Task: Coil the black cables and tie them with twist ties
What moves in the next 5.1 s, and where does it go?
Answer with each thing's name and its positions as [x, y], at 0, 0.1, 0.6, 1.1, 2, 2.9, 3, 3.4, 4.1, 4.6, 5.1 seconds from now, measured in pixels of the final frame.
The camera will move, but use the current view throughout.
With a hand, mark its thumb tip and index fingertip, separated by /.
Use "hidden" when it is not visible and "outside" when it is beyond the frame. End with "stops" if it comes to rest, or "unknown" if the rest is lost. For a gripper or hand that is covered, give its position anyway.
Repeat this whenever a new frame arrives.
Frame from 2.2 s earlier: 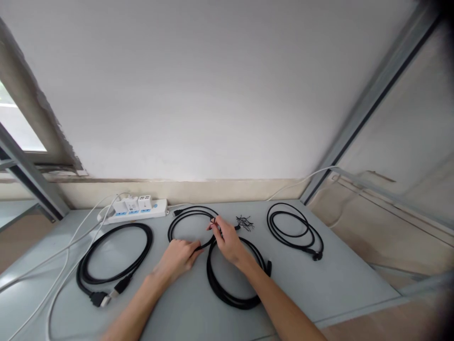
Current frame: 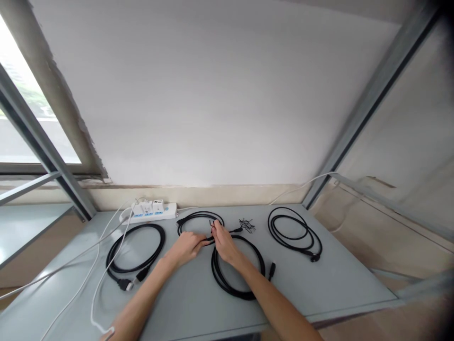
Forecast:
black twist tie: [211, 224] [212, 224] [216, 224] [212, 229] [202, 234] [209, 229] [207, 229] [207, 233] [202, 236] [203, 240] [205, 241]
left hand: [208, 241]/[204, 247] [207, 241]/[203, 248] [204, 245]/[199, 249] [205, 246]/[199, 249] [203, 240]/[201, 241] [203, 242]/[200, 245] [202, 241]/[199, 246] [203, 244]/[199, 246] [201, 239]/[199, 241] stops
right hand: [212, 228]/[211, 232] [213, 228]/[211, 232] [216, 225]/[214, 229] [213, 232]/[212, 233] [207, 237]/[208, 241] [209, 230]/[213, 233] [209, 231]/[212, 234] [208, 232]/[211, 234] [209, 238]/[199, 235] [207, 246]/[197, 233] [206, 243]/[201, 236]

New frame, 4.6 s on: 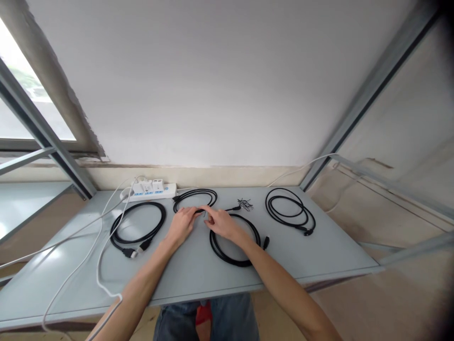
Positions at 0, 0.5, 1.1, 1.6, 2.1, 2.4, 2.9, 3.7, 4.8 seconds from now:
left hand: [199, 213]/[199, 215] [201, 214]/[200, 218] [203, 216]/[203, 218] [205, 219]/[207, 220] [203, 216]/[206, 215] [200, 216]/[203, 215] [201, 219]/[205, 218] [204, 219]/[203, 220] [201, 222]/[199, 226]
right hand: [207, 222]/[197, 209] [206, 219]/[201, 212] [211, 220]/[203, 212] [211, 220]/[204, 212] [208, 217]/[203, 210] [204, 218]/[200, 210] [205, 216]/[203, 219] [205, 218]/[199, 217] [203, 218]/[204, 220]

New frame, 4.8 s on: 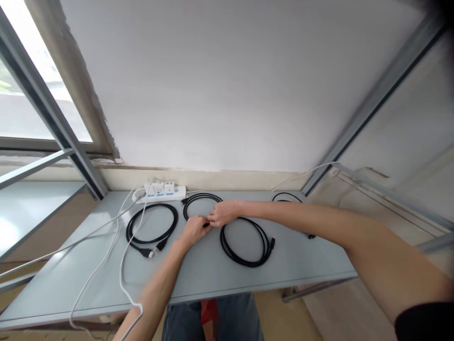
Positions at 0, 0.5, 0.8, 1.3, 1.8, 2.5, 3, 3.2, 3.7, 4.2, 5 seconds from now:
left hand: [211, 224]/[209, 228] [213, 224]/[209, 228] [213, 224]/[212, 226] [213, 220]/[212, 223] [212, 221]/[212, 220] [213, 224]/[215, 227] [213, 220]/[213, 222] stops
right hand: [214, 220]/[215, 222] [216, 219]/[220, 224] [219, 219]/[221, 225] [213, 219]/[218, 219] [212, 216]/[219, 220] [216, 219]/[221, 220] [216, 217]/[213, 214] [217, 223]/[205, 208] [218, 214]/[215, 220] stops

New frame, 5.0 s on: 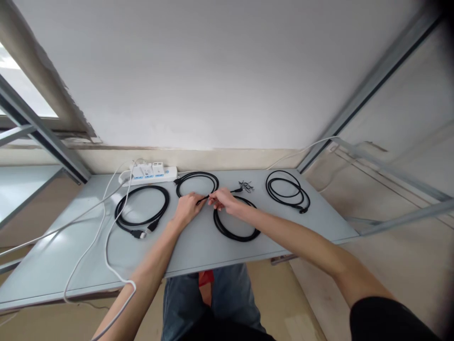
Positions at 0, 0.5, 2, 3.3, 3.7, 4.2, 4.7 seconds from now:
right hand: [210, 196]/[209, 199] [208, 200]/[209, 198] [212, 198]/[214, 203] [214, 197]/[212, 197] [207, 194]/[206, 194] [210, 194]/[208, 189] [210, 194]/[209, 197]

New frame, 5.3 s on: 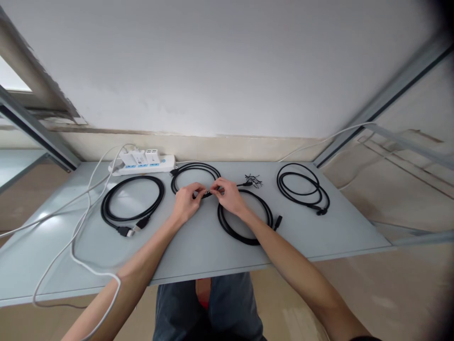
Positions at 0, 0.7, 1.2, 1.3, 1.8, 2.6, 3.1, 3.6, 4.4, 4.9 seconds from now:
black twist tie: [208, 190] [208, 193] [206, 191] [206, 190] [204, 188] [208, 190] [211, 191] [208, 193] [179, 174] [179, 174]
left hand: [204, 190]/[206, 193] [204, 190]/[205, 192] [200, 191]/[204, 194] [201, 193]/[204, 195] [201, 192]/[206, 191] [201, 199]/[204, 197] [201, 198]/[204, 198] [199, 199]/[206, 199] [201, 202]/[196, 206] unknown
right hand: [211, 190]/[211, 193] [211, 193]/[206, 194] [209, 193]/[201, 198] [209, 196]/[201, 202] [207, 196]/[211, 198] [211, 191]/[213, 196] [208, 191]/[215, 197] [206, 198]/[210, 193] [276, 221]/[276, 229] [242, 200]/[253, 173]

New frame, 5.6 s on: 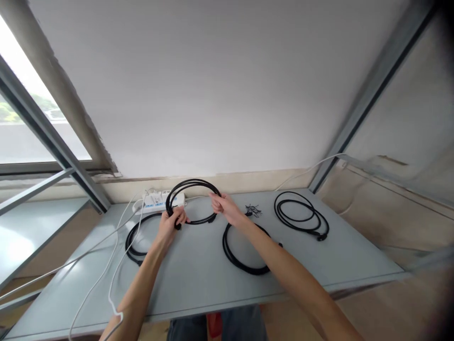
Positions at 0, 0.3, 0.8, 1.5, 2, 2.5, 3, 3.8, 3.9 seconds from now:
coiled black cable: [193, 201] [196, 202] [199, 230] [199, 225] [202, 213] [202, 213] [202, 213] [209, 210] [210, 211]
black twist tie: hidden hidden hidden hidden hidden [255, 210] [261, 203] [214, 213] [214, 216]
left hand: [184, 206]/[178, 222] [185, 213]/[184, 212] [173, 244]/[186, 237] [191, 248]/[202, 243] [203, 233]/[211, 227] [213, 230]/[210, 230] [208, 228]/[210, 228] [208, 227]/[210, 230] [213, 227]/[210, 230]
right hand: [209, 193]/[222, 204] [209, 193]/[221, 203] [216, 239]/[216, 240] [221, 225]/[217, 204] [267, 199]/[263, 194] [256, 209]/[257, 212] [264, 202]/[263, 205] [216, 214]/[212, 215] [217, 215]/[211, 214]

